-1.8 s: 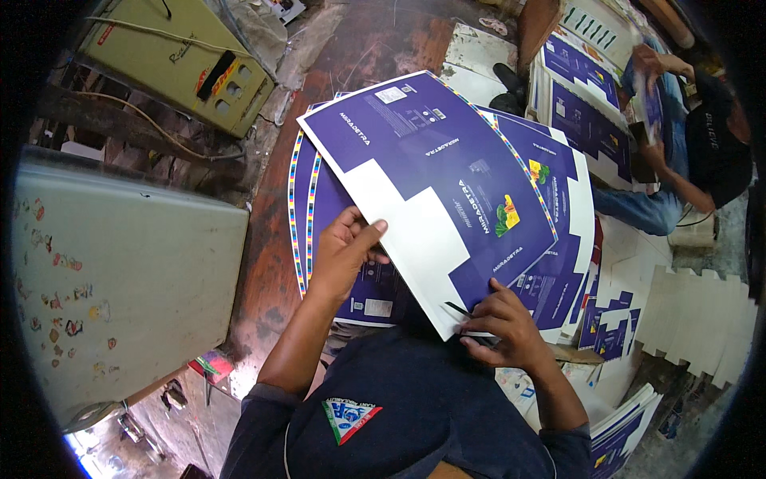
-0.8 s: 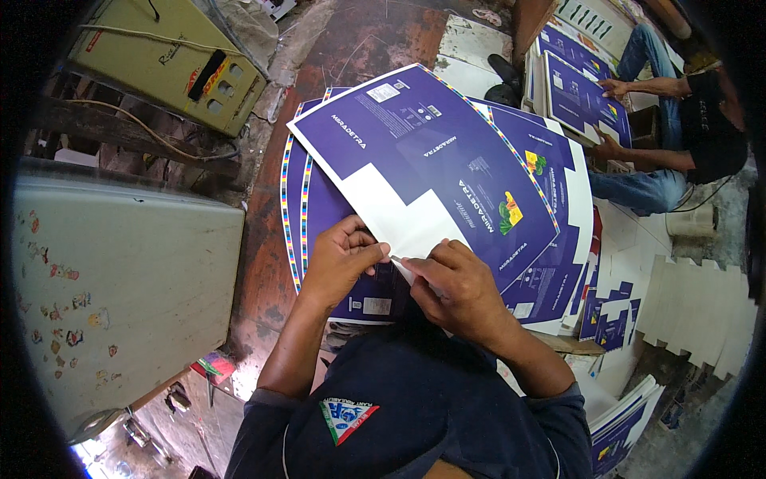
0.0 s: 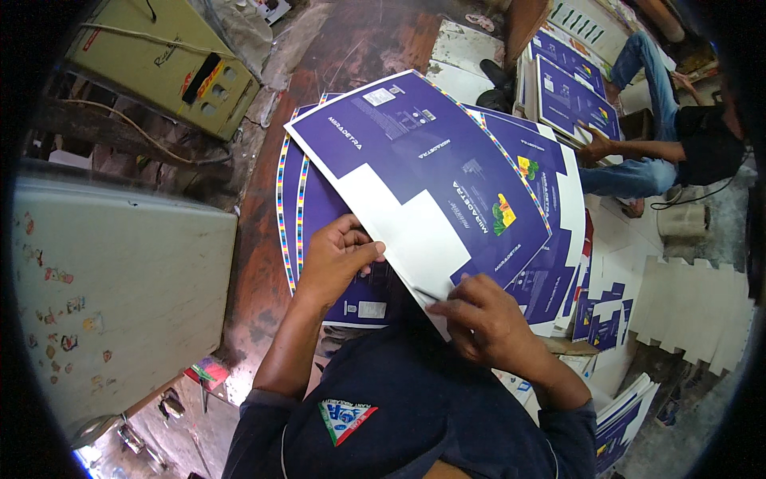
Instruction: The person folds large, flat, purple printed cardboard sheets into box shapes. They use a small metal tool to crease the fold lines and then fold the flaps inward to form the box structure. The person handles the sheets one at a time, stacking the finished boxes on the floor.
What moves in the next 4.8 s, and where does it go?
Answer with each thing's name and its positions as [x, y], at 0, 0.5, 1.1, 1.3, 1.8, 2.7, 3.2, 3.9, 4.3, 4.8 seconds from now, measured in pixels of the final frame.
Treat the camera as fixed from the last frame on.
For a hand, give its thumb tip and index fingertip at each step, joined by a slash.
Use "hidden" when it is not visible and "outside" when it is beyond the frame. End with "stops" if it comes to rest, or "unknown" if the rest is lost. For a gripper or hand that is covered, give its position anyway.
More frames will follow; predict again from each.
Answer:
purple printed cardboard sheet: [425, 192] [427, 184] [400, 178] [403, 180] [485, 139] [677, 358] [667, 464] outside stops
purple printed cardboard sheet: [555, 222] [555, 222] [555, 222] [555, 222] [555, 222] [555, 222] [555, 222] [544, 243] [559, 249] [563, 236]
purple printed cardboard sheet: [357, 281] [357, 281] [357, 281] [357, 281] [357, 281] [357, 281] [357, 281] [356, 208] [377, 213] [373, 214]
small thin metal blade tool: [436, 301] [431, 262] [412, 264] [538, 211] hidden hidden hidden hidden [644, 266] hidden
left hand: [381, 246]/[377, 223] [392, 260]/[377, 240] [358, 218]/[351, 198] [364, 217]/[354, 190] [402, 210]/[390, 171] [568, 334]/[592, 292] [554, 266]/[561, 224] [255, 196]/[225, 165] [292, 224]/[251, 187] [285, 224]/[248, 189]
right hand: [447, 334]/[434, 307] [419, 315]/[425, 271] [401, 316]/[418, 268] [497, 253]/[532, 216] [625, 249]/[639, 238] unknown

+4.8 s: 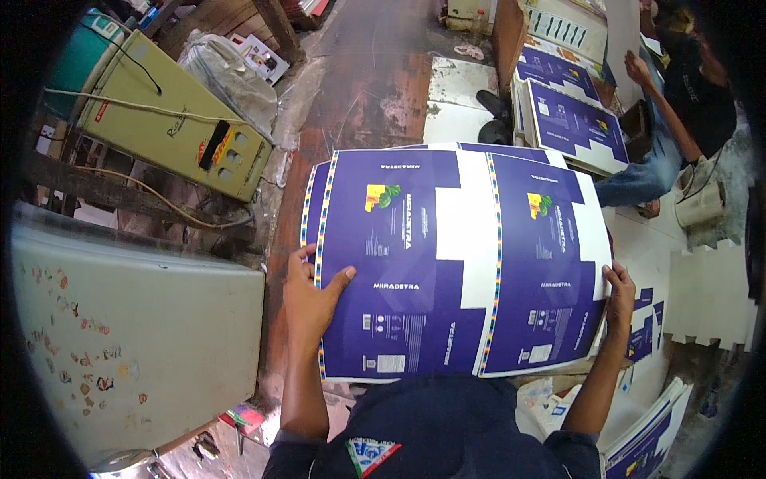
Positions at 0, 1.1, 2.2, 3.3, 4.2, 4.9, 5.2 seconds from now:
purple printed cardboard sheet: [548, 257] [554, 255] [546, 251] [529, 245] [503, 251] [494, 260] [488, 255]
purple printed cardboard sheet: [401, 261] [406, 262] [387, 256] [375, 252] [370, 249] [365, 245] [348, 256]
small thin metal blade tool: hidden hidden hidden hidden [572, 257] [501, 158] [484, 187]
left hand: [348, 273]/[313, 249] [348, 274]/[319, 256] [332, 278]/[305, 254] [311, 279]/[288, 255] [326, 279]/[323, 254] [316, 278]/[312, 255] [302, 287]/[299, 266]
right hand: [607, 268]/[609, 262] [613, 268]/[613, 263] [607, 268]/[606, 261] [606, 263]/[605, 254] [573, 262]/[573, 257] [505, 169]/[505, 161] [483, 185]/[484, 177]

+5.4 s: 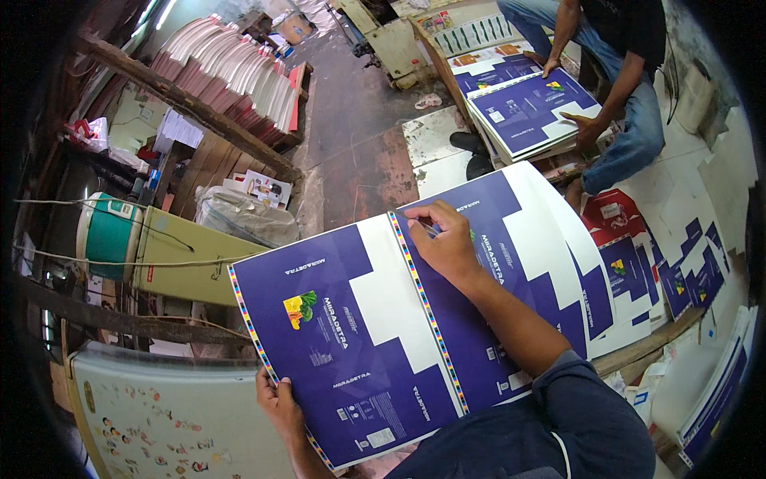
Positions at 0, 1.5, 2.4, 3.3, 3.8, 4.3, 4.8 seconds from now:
purple printed cardboard sheet: [493, 285] [495, 281] [495, 288] [497, 295] stops
purple printed cardboard sheet: [345, 341] [339, 345] [333, 339] [343, 350] [316, 343] [332, 348] [336, 338]
small thin metal blade tool: [423, 225] [415, 225] [446, 312] [457, 397] [463, 400] [550, 270] [580, 257]
left hand: [283, 380]/[276, 362] [275, 398]/[262, 377] [263, 391]/[246, 366] [261, 382]/[247, 355] [237, 377]/[222, 357] [268, 374]/[258, 358] [273, 371]/[266, 356]
right hand: [415, 221]/[411, 212] [410, 226]/[407, 221] [441, 315]/[441, 313] [456, 400]/[452, 395] [461, 406]/[457, 401] [542, 300]/[550, 276] [539, 300]/[577, 254]

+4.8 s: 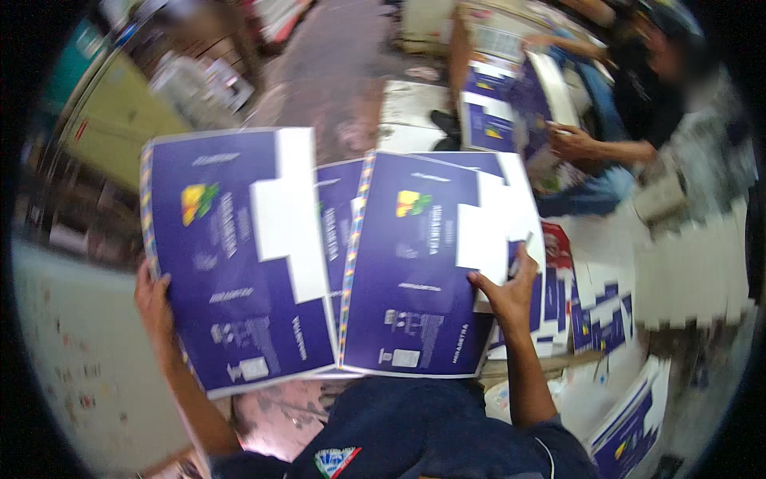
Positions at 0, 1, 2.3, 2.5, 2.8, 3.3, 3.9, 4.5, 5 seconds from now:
purple printed cardboard sheet: [425, 263] [674, 402] [650, 426] stops
purple printed cardboard sheet: [239, 257] [319, 195] [339, 223] [363, 223] [356, 260] [437, 183] [422, 201] [413, 219] [431, 201]
small thin metal blade tool: [524, 249] hidden hidden [699, 289] hidden hidden hidden hidden [475, 277]
left hand: [160, 278]/[157, 258] [245, 176]/[247, 158] [252, 200]/[262, 174] [270, 181]/[289, 153] [288, 187]/[330, 151] [345, 278]/[338, 258] [363, 266]/[360, 258] [377, 286]/[370, 274] [405, 278]/[400, 273]

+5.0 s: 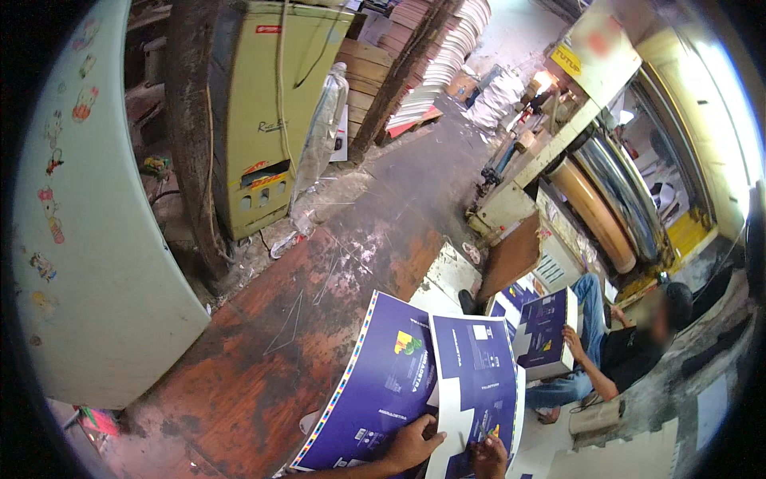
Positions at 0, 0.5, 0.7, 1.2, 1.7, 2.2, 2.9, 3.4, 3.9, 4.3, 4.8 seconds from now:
purple printed cardboard sheet: [476, 389] [475, 387] [473, 388] [473, 398] [468, 409] stops
small thin metal blade tool: [467, 445] [488, 436] [487, 440] [484, 452] [480, 466] [460, 467] [458, 473] [455, 471] [454, 473] outside outside
left hand: [447, 434]/[437, 427] [441, 438]/[432, 425] [441, 438]/[432, 424] [438, 434]/[434, 423] [433, 440]/[428, 432] [433, 447]/[423, 435] [431, 450]/[422, 435] [430, 450]/[420, 435] [431, 449]/[421, 434] [433, 448]/[422, 433] [435, 444]/[425, 428]
right hand: [489, 442]/[487, 433] [500, 439]/[492, 432] [499, 437]/[491, 431] [501, 440]/[494, 431] [470, 470]/[475, 450] [460, 474]/[461, 462] [458, 478]/[458, 468] [455, 477]/[454, 469] outside/[453, 470] outside outside

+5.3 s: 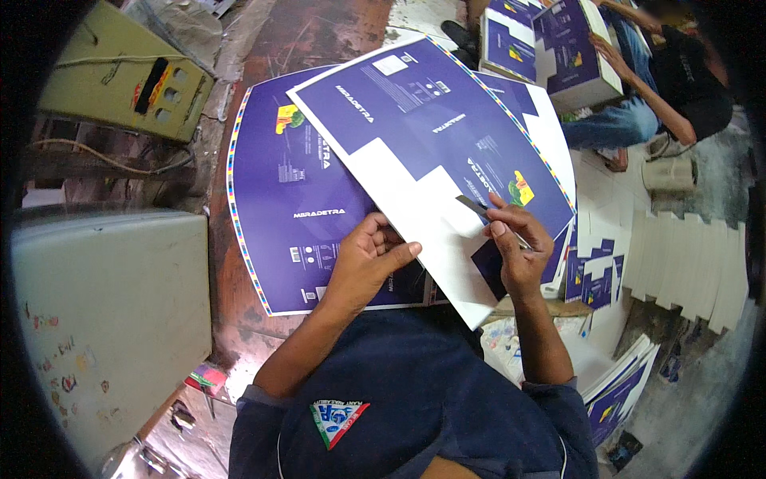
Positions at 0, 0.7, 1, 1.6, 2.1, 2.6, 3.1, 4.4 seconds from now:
purple printed cardboard sheet: [440, 165] [436, 160] [436, 158] [435, 159] [433, 160] [435, 159] [437, 136] [433, 141]
small thin metal blade tool: [488, 218] [435, 230] [428, 231] [426, 232] [435, 275] [477, 208] [485, 212] [386, 189]
left hand: [411, 235]/[401, 216] [383, 201]/[367, 185] [383, 202]/[366, 186] [383, 200]/[366, 186] [382, 201]/[368, 185] [386, 204]/[371, 184] [342, 133]/[329, 118] [340, 164]/[325, 148]
right hand: [496, 226]/[491, 215] [440, 240]/[434, 224] [433, 241]/[422, 225] [431, 246]/[421, 229] [445, 281]/[434, 268] [480, 232]/[476, 221] [495, 231]/[495, 218] [391, 195]/[379, 181]

